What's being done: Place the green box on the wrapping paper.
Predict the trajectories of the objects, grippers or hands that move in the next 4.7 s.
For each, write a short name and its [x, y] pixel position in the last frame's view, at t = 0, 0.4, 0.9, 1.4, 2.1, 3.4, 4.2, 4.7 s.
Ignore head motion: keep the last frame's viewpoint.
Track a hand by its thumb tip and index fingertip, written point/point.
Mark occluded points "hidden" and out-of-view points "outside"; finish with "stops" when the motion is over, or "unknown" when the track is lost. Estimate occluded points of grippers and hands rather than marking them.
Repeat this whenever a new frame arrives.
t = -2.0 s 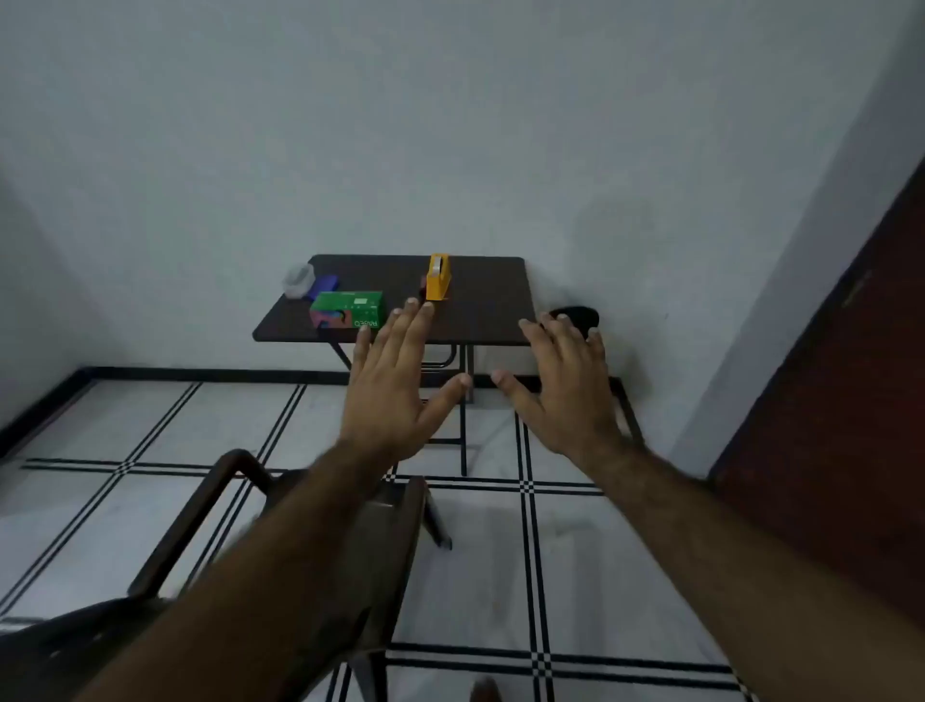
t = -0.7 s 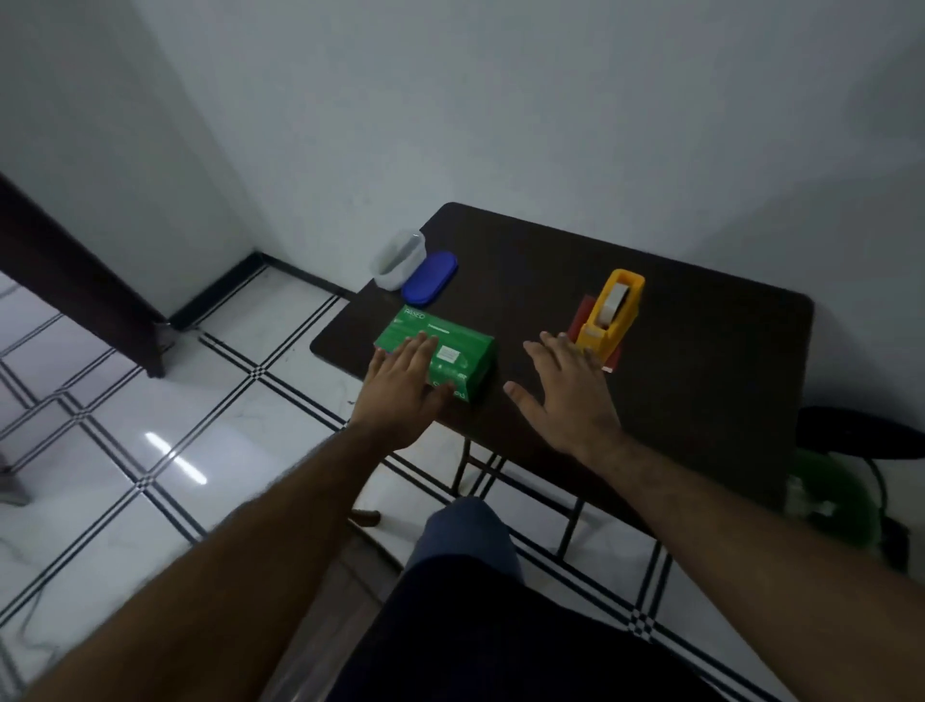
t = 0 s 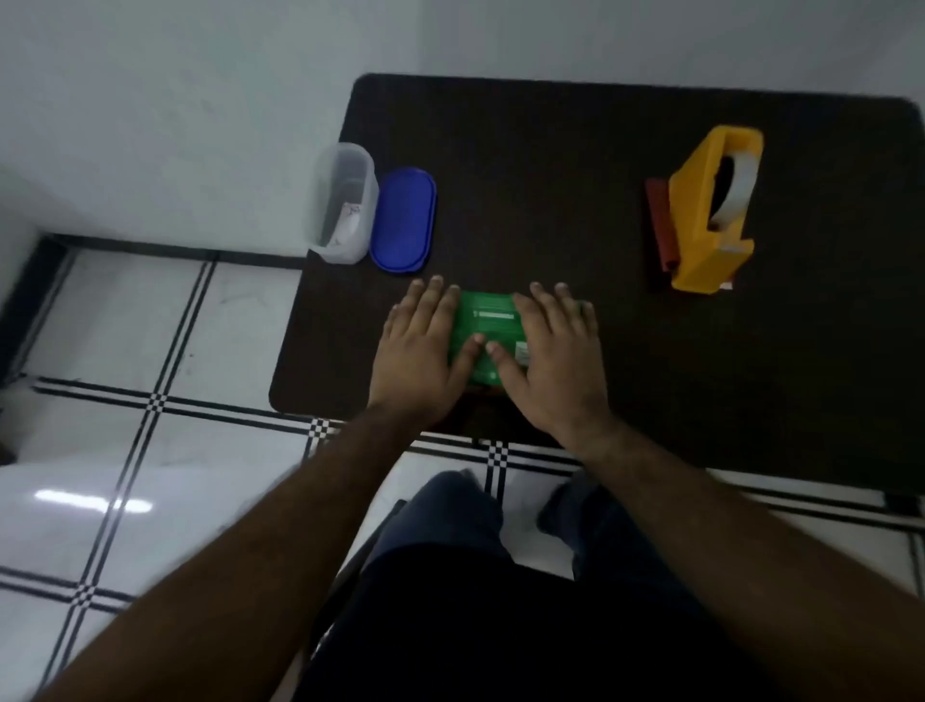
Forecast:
green tissue box: [488, 336] [488, 336] [483, 339] [441, 385] [379, 401] stops
red and silver foil wrapping paper: [661, 224] [661, 224] [661, 224] [661, 224] hidden [663, 229] [607, 220] [595, 248]
yellow tape dispenser: [713, 210] [713, 210] [713, 210] [713, 210] [713, 210] [710, 251] [695, 355] [695, 355]
left hand: [474, 334]/[449, 288] [469, 309]/[449, 264] [469, 320]/[458, 282] [417, 344]/[417, 336] [489, 357]/[478, 338] [648, 247]/[641, 250] [584, 248]/[589, 255] [550, 257]/[550, 277]
right hand: [493, 340]/[520, 299] [491, 312]/[517, 271] [485, 326]/[524, 290] [458, 356]/[495, 323] [537, 326]/[548, 342] [697, 254]/[729, 260] [632, 276]/[663, 243] [665, 281]/[687, 231]

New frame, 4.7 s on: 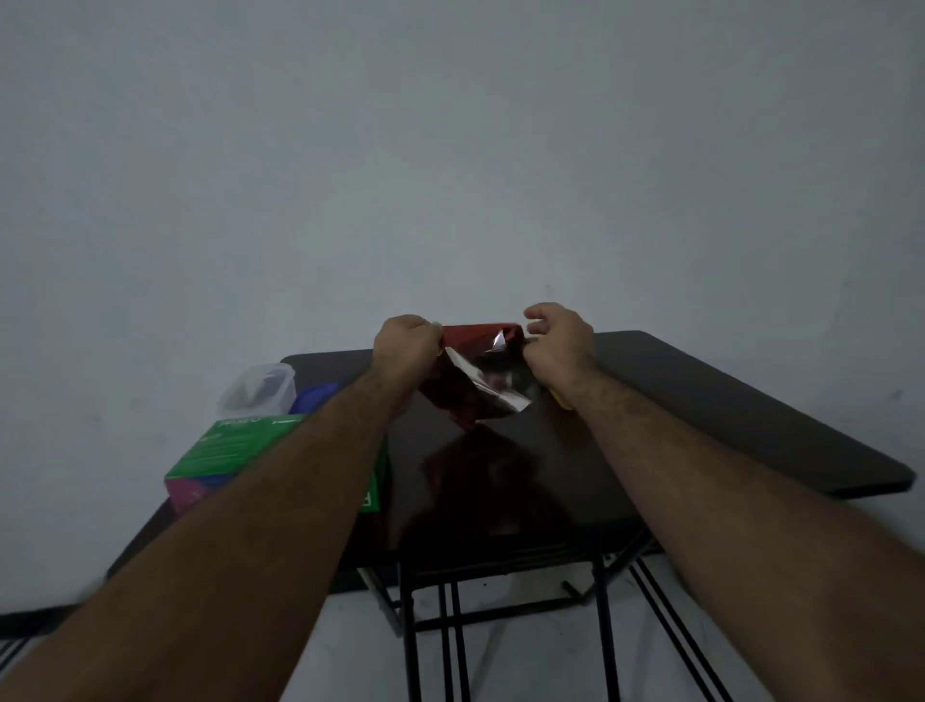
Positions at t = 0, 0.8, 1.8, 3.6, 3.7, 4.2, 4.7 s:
green tissue box: [253, 456] [253, 456] [253, 456] [253, 456] [253, 456] [253, 456] [294, 466]
red and silver foil wrapping paper: [478, 372] [467, 333] [448, 398] [435, 398] [442, 409] [446, 434] [441, 464]
left hand: [438, 332]/[442, 347] [392, 345]/[421, 328] [402, 301]/[368, 325] [346, 354]/[350, 360] [355, 374]/[355, 381] [387, 368]/[380, 362] [293, 502]/[339, 402]
right hand: [529, 350]/[525, 316] [475, 328]/[475, 338] [486, 306]/[466, 290] [452, 421]/[474, 427] [458, 409]/[495, 422] [445, 434]/[450, 400] [419, 463]/[417, 429]

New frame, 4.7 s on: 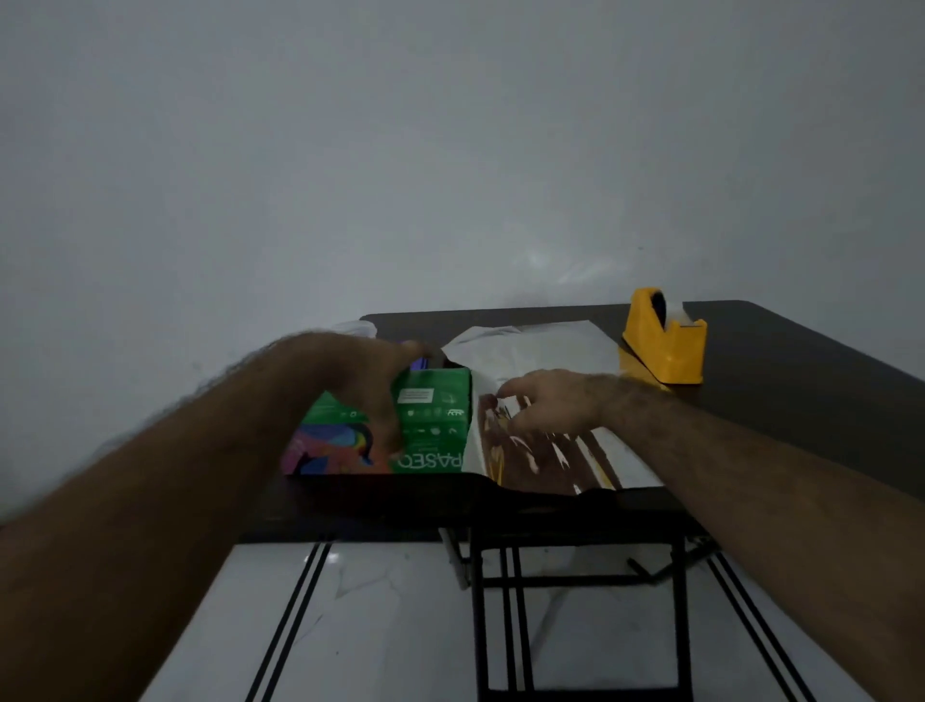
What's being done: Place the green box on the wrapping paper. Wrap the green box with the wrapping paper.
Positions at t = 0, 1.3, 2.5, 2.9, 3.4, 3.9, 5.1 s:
green tissue box: [393, 423] [528, 341] [539, 364] stops
left hand: [388, 458]/[427, 361] [547, 362]/[538, 298] [495, 385]/[472, 339] [489, 398]/[460, 340] [485, 419]/[455, 341] [479, 417]/[451, 340] [513, 376]/[513, 331]
right hand: [507, 429]/[501, 394] [552, 427]/[554, 418] [599, 359]/[602, 328] [613, 367]/[612, 333] [598, 392]/[600, 337] [604, 391]/[604, 338] [603, 421]/[603, 346]

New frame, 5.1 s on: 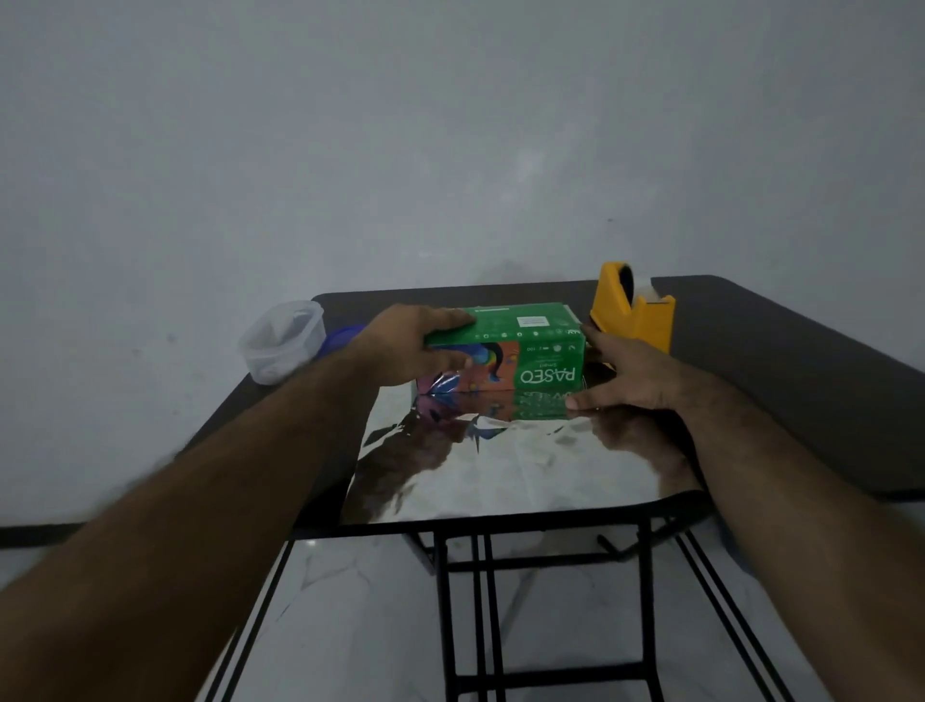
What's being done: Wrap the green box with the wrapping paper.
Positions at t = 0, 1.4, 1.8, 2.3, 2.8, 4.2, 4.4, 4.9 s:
red and silver foil wrapping paper: [513, 441] [497, 431] [497, 411] [500, 419] [504, 425] [497, 427] stops
left hand: [467, 360]/[468, 311] [413, 323]/[404, 312] [421, 291]/[413, 294] [387, 308]/[398, 306] [382, 331]/[395, 313] [471, 350]/[461, 321] [473, 353]/[459, 325] [471, 350]/[462, 329]
right hand: [563, 407]/[567, 326] [543, 329]/[535, 302] [547, 303]/[544, 296] [581, 304]/[572, 295] [522, 354]/[522, 311] [533, 365]/[533, 330] [528, 357]/[529, 327] [505, 358]/[513, 303]

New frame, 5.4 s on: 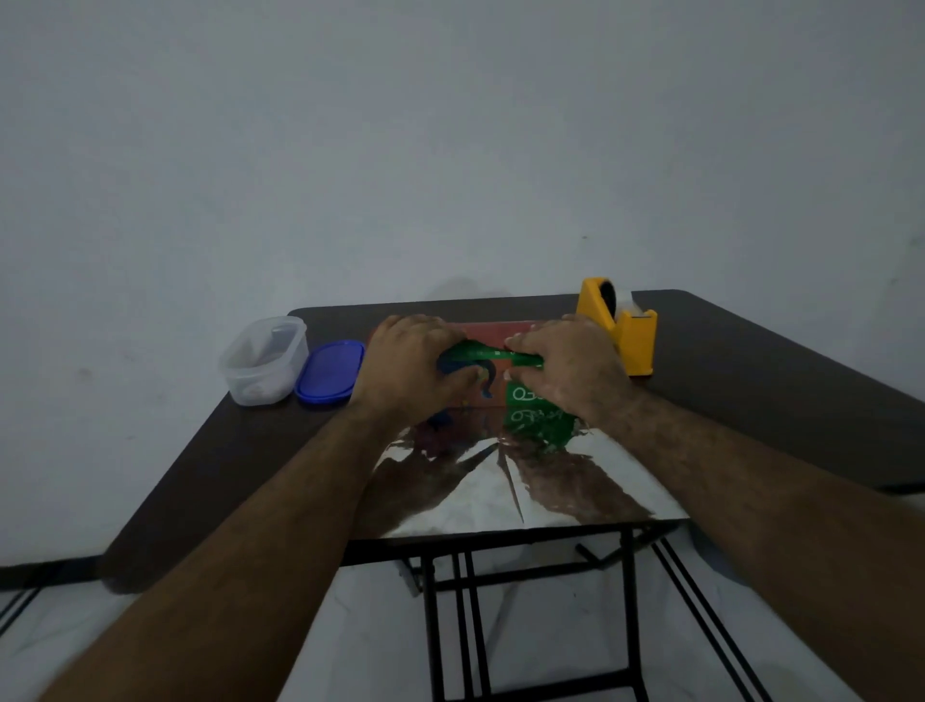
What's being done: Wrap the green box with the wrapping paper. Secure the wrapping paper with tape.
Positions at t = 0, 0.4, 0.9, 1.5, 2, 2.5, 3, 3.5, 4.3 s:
piece of clear tape: hidden hidden hidden hidden [631, 304] [635, 310] [638, 316] [642, 324] [513, 324]
left hand: [477, 365]/[461, 330] [487, 361]/[486, 347] [482, 362]/[482, 357] [481, 369]/[478, 355] [481, 371]/[477, 357] [479, 371]/[474, 355] [478, 370]/[475, 354] [479, 371]/[476, 356] [479, 366]/[481, 348]
right hand: [503, 369]/[508, 331] [504, 374]/[508, 337] [581, 303]/[590, 305] [635, 302]/[638, 313] [641, 309]/[637, 304] [644, 315]/[646, 317] [638, 333]/[645, 333] [624, 332]/[641, 341] [496, 321]/[550, 317]

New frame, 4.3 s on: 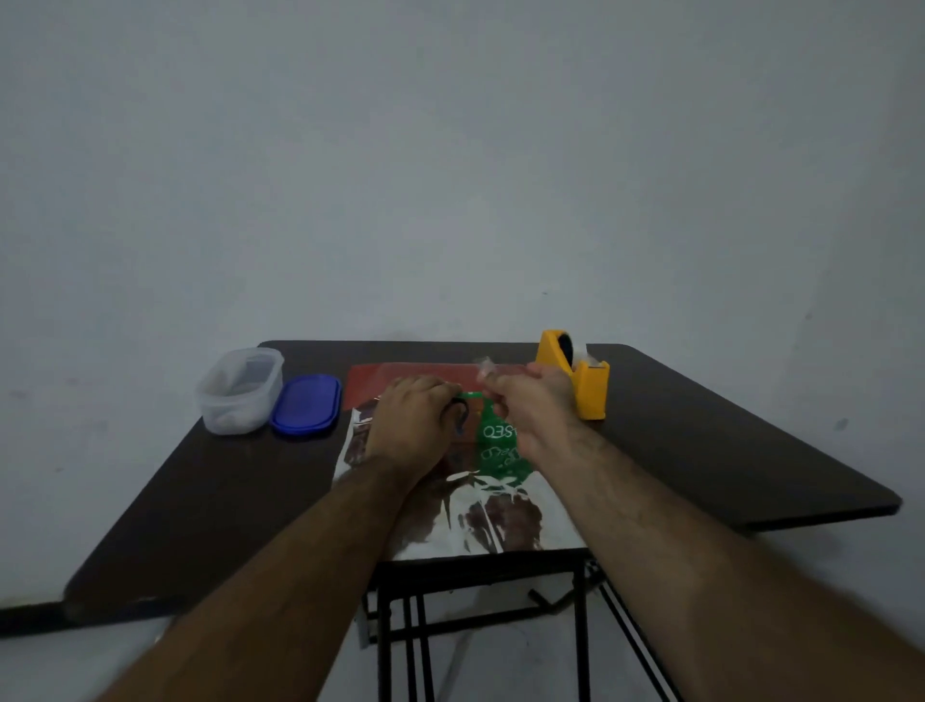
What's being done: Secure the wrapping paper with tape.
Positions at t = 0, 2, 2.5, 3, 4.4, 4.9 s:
red and silver foil wrapping paper: [462, 475] [460, 480] [445, 484] [463, 474] [471, 480] [473, 508]
left hand: [455, 404]/[456, 388] [455, 400]/[463, 381] [458, 403]/[464, 382] [456, 403]/[460, 380] [455, 403]/[452, 384] [564, 358]/[561, 360]

